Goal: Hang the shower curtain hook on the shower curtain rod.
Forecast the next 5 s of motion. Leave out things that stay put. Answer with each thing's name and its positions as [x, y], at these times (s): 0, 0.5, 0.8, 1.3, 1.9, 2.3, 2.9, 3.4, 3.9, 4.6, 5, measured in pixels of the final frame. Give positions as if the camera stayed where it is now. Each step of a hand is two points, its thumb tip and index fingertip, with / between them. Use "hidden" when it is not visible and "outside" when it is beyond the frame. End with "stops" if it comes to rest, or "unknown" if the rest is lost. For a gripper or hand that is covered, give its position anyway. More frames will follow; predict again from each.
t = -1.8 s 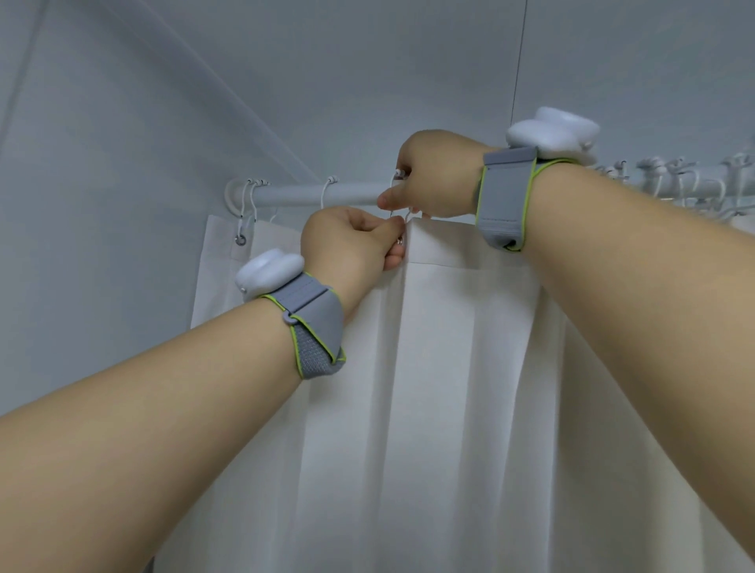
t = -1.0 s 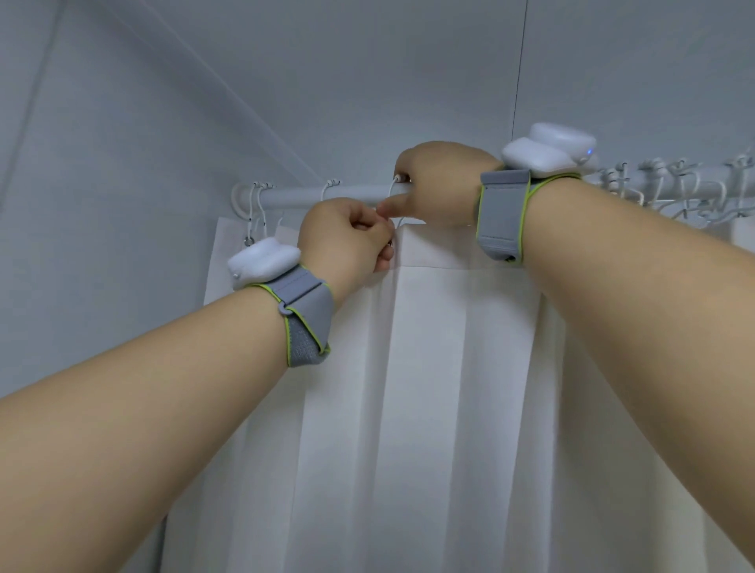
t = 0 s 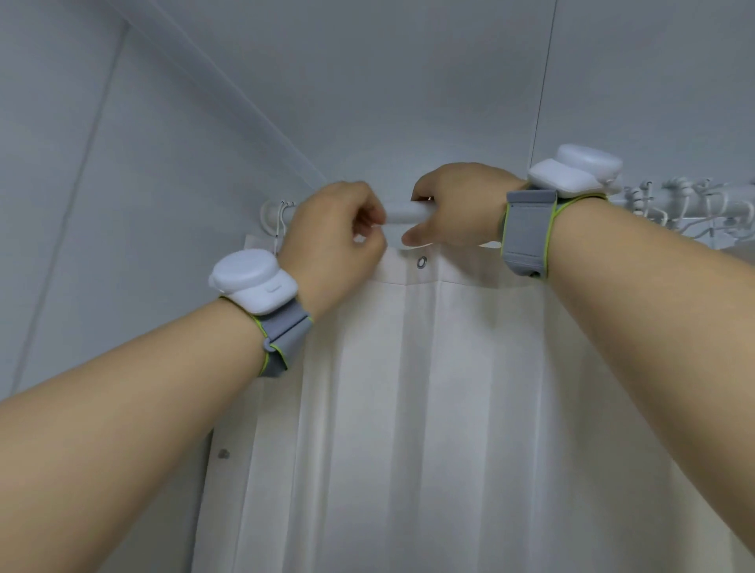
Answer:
white shower curtain: [436, 413] [464, 408] [476, 406] [480, 405] [458, 409] [448, 408] [454, 410] [456, 412] [457, 401] [456, 398] [462, 393]
white curtain hook: hidden hidden [578, 211] [568, 200] [439, 209] [416, 196] [425, 212] [424, 210] [412, 202] stops
left hand: [373, 230]/[378, 220] [443, 261]/[425, 265] [469, 262]/[459, 266] [472, 259]/[461, 264] [449, 267]/[435, 262] [431, 251]/[416, 257] [427, 239]/[419, 250] [433, 240]/[423, 250] [412, 216]/[409, 225] [407, 215]/[412, 233] [410, 212]/[416, 225]
right hand: [404, 234]/[419, 215] [484, 198]/[526, 197] [527, 192]/[558, 200] [551, 217]/[579, 221] [418, 213]/[448, 221] [401, 195]/[411, 205] [409, 184]/[421, 206] [409, 175]/[419, 199] [404, 172]/[424, 196] [410, 182]/[427, 189] [411, 185]/[419, 198]

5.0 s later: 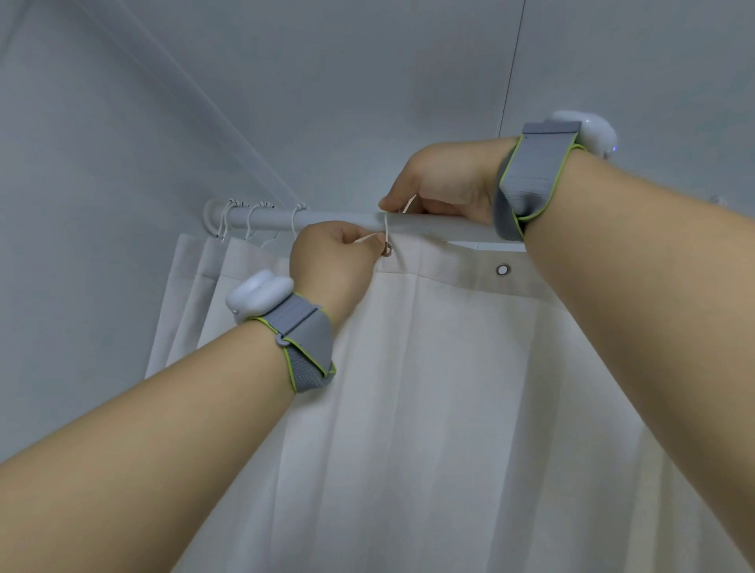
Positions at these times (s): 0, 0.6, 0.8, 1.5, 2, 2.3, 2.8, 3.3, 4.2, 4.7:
white shower curtain: [425, 413] [418, 422] [413, 426] [417, 425] [414, 426] [412, 425] [442, 437] [481, 428] [455, 426] [434, 420]
white curtain hook: [390, 225] [397, 230] [390, 234] [386, 231] [383, 232] [372, 233] [349, 226] stops
white curtain hook: hidden hidden hidden hidden hidden hidden hidden [539, 254] [457, 218] [431, 232]
left hand: [383, 235]/[388, 248] [378, 250]/[378, 257] [364, 254]/[363, 236] [396, 260]/[392, 271] [377, 261]/[374, 269] [356, 258]/[353, 266] [438, 262]/[431, 251] [523, 284]/[472, 280] [455, 281]/[425, 290] [427, 274]/[408, 282]
right hand: [386, 210]/[393, 222] [399, 241]/[393, 238] [379, 229]/[388, 237] [369, 242]/[391, 244] [364, 242]/[386, 241] [363, 232]/[387, 244] [427, 230]/[421, 221] [515, 246]/[525, 235] [438, 245]/[441, 212] [419, 247]/[420, 227]

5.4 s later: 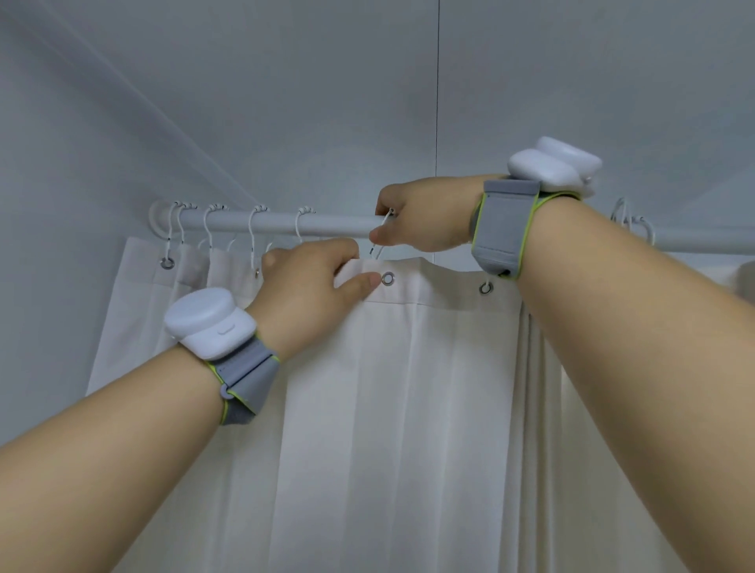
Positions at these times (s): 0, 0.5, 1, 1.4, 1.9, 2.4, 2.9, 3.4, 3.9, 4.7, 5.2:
white shower curtain: [389, 425] [391, 416] [386, 419] [390, 420] [391, 419] [389, 418] [390, 423] [402, 431] [404, 429] [409, 433] [391, 440]
white curtain hook: [381, 234] [388, 229] [385, 237] [388, 239] [385, 234] [382, 231] [380, 243] [394, 242] [390, 241] [353, 241] [295, 228]
left hand: [380, 267]/[336, 283] [381, 269]/[343, 289] [376, 251]/[371, 274] [377, 255]/[354, 279] [377, 238]/[372, 263] [373, 241]/[357, 264] [362, 262]/[355, 245] [398, 276]/[399, 279] [398, 268]/[394, 276] [342, 273]/[343, 271] [353, 334]/[315, 269]
right hand: [372, 230]/[383, 219] [379, 235]/[386, 229] [376, 235]/[387, 242] [381, 229]/[385, 238] [381, 223]/[391, 231] [374, 222]/[392, 229] [380, 217]/[385, 233] [374, 239]/[391, 239] [376, 240]/[401, 245] [375, 246]/[386, 212] [413, 318]/[442, 254]

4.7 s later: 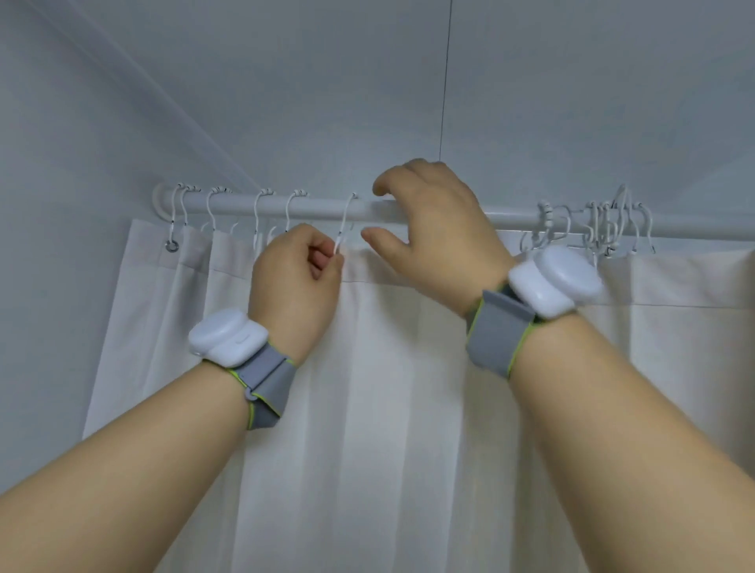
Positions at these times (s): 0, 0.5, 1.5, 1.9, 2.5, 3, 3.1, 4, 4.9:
white shower curtain: [401, 413] [383, 420] [367, 400] [373, 403] [376, 406] [376, 407] [374, 408] [368, 410] [380, 414]
white curtain hook: [346, 221] [287, 212] stops
white curtain hook: [474, 248] [474, 248] [338, 218] [338, 228] [352, 222] [346, 222] [345, 222] [342, 220] [353, 220]
left hand: [334, 255]/[335, 253] [345, 317]/[306, 251] [334, 245]/[340, 238] [340, 240]/[341, 235] [353, 245]/[346, 262] [349, 237]/[339, 261] [351, 237]/[343, 262] [344, 237]/[338, 263] [359, 241]/[356, 255]
right hand: [368, 227]/[379, 193] [405, 301]/[435, 236] [354, 165]/[355, 152] [329, 196]/[365, 218] [330, 226]/[349, 211] [323, 224]/[356, 225] [327, 227]/[358, 223] [325, 224]/[351, 213] [343, 224]/[370, 213]

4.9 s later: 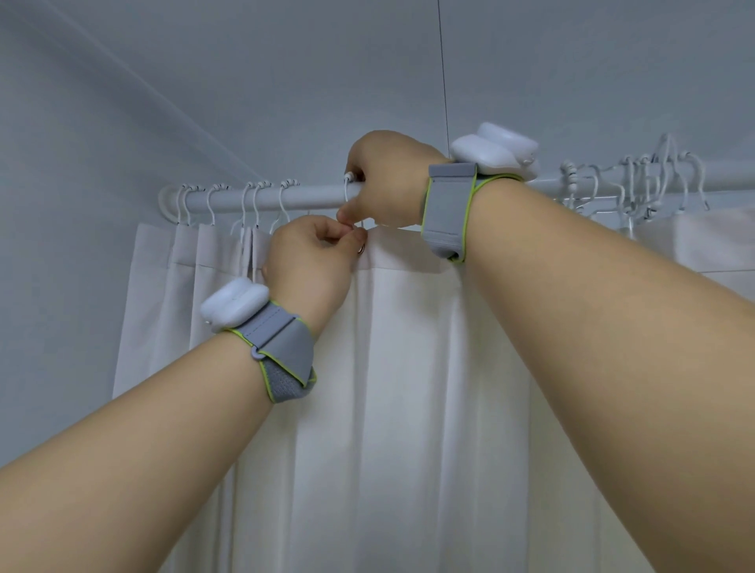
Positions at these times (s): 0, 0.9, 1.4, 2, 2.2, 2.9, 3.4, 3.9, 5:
white shower curtain: [395, 408] [388, 405] [388, 410] [425, 397] [433, 396] [471, 395] [427, 395] stops
white curtain hook: [350, 201] [334, 198] [272, 195] [326, 186] stops
white curtain hook: hidden hidden hidden [569, 188] [569, 188] [535, 188] [431, 193] [427, 196] [426, 199]
left hand: [362, 225]/[361, 240] [333, 220]/[328, 246] [273, 234]/[277, 202] [434, 244]/[416, 241] [448, 250]/[413, 247] [484, 254]/[452, 254] [431, 249]/[406, 251] [418, 225]/[418, 240] [421, 227]/[416, 243]
right hand: [345, 209]/[371, 194] [328, 205]/[370, 197] [333, 211]/[355, 200] [457, 156]/[471, 165] [490, 159]/[544, 180] [522, 216]/[512, 188] [415, 207]/[423, 188] [407, 200]/[422, 197] [404, 184]/[430, 183]

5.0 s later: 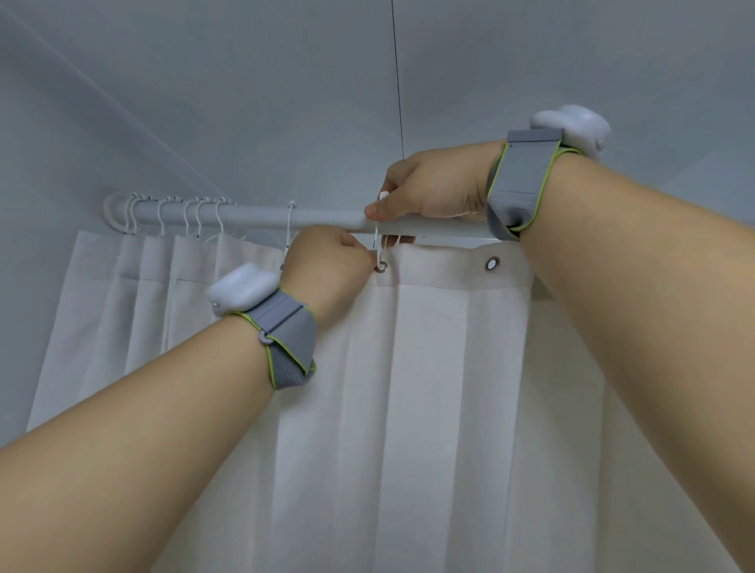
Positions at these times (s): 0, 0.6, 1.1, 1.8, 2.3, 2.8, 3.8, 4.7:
white shower curtain: [377, 413] [378, 421] [376, 425] [381, 426] [375, 426] [372, 423] [419, 416] [385, 419]
white curtain hook: [381, 229] [374, 228] [374, 229] [378, 228] [340, 228] [281, 207] [291, 223] [291, 223]
white curtain hook: hidden hidden hidden hidden hidden hidden [516, 231] [427, 225]
left hand: [376, 254]/[370, 269] [389, 259]/[376, 264] [378, 259]/[377, 272] [378, 261]/[382, 274] [332, 259]/[332, 269] [275, 260]/[295, 242] [423, 284]/[397, 261] [402, 278]/[370, 279]
right hand: [361, 214]/[386, 213] [357, 237]/[375, 237] [351, 239]/[382, 237] [364, 242]/[378, 232] [353, 230]/[375, 222] [370, 242]/[377, 224] [521, 278]/[479, 232] [419, 238]/[409, 213]

